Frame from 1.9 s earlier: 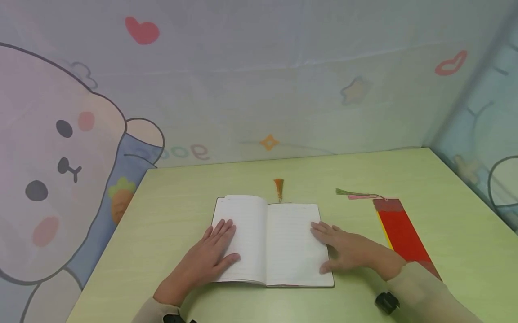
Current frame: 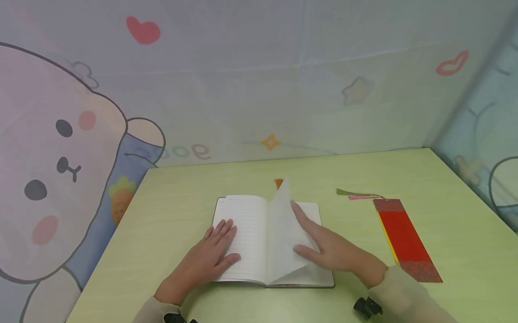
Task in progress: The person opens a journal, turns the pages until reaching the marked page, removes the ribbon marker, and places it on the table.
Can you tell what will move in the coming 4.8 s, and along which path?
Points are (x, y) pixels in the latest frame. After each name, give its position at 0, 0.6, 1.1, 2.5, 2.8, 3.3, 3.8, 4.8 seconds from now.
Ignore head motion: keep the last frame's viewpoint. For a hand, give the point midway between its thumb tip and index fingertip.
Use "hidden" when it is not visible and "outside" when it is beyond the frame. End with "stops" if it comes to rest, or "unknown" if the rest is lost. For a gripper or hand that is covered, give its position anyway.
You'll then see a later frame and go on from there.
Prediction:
right hand: (290, 222) (272, 239) (258, 240) (253, 239) (260, 238) (277, 234) (296, 230) (310, 246)

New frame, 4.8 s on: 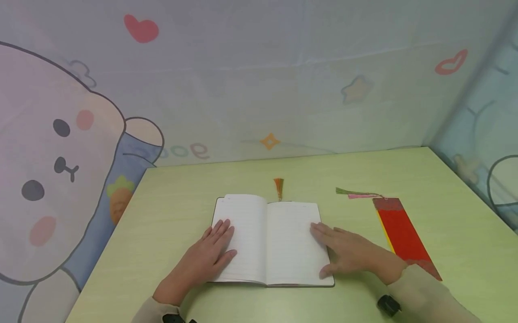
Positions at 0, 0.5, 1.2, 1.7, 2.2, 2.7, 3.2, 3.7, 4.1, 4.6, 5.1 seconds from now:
right hand: (310, 246) (308, 239) (302, 225) (288, 214) (271, 213) (258, 225) unknown

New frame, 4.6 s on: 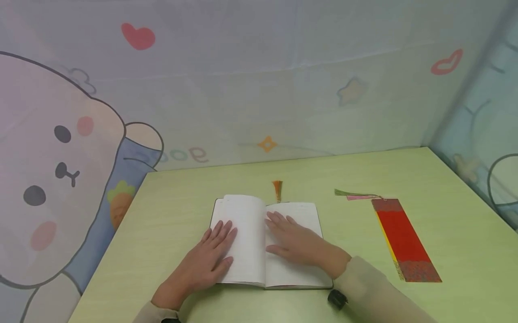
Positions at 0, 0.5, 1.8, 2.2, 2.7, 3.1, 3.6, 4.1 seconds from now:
right hand: (264, 229) (279, 228) (305, 246) (303, 240) (303, 230) (303, 225) (293, 217) (273, 224)

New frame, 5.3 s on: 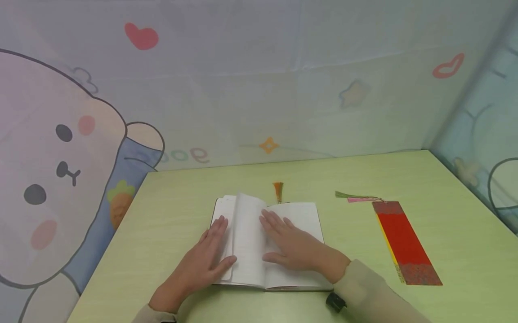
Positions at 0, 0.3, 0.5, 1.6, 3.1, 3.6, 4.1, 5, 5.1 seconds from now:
right hand: (261, 232) (272, 231) (277, 231) (301, 245) (298, 243) (302, 256) (310, 258) (305, 236) (301, 236)

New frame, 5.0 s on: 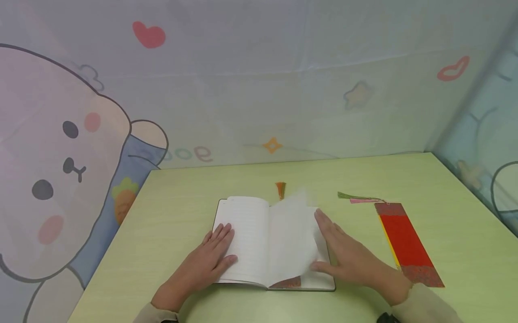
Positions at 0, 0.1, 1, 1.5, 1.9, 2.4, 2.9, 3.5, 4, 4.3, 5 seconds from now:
red bookmark with orange tassel: (286, 282) (286, 282) (286, 282) (286, 282) (286, 282) (286, 282) (286, 282) (286, 282) (281, 245) (279, 246) (285, 244)
right hand: (308, 236) (304, 236) (273, 238) (255, 244) (245, 248) (251, 244) (273, 230) (298, 217) (298, 225) (289, 227) (292, 227)

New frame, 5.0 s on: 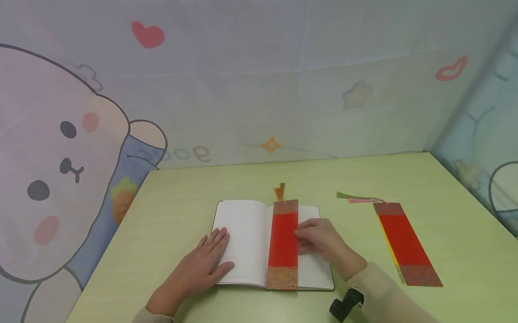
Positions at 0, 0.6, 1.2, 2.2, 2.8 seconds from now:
red bookmark with orange tassel: (284, 244) (312, 240) (349, 240) (391, 231) (403, 235)
right hand: (291, 227) (317, 222) (349, 222) (390, 217) (403, 220)

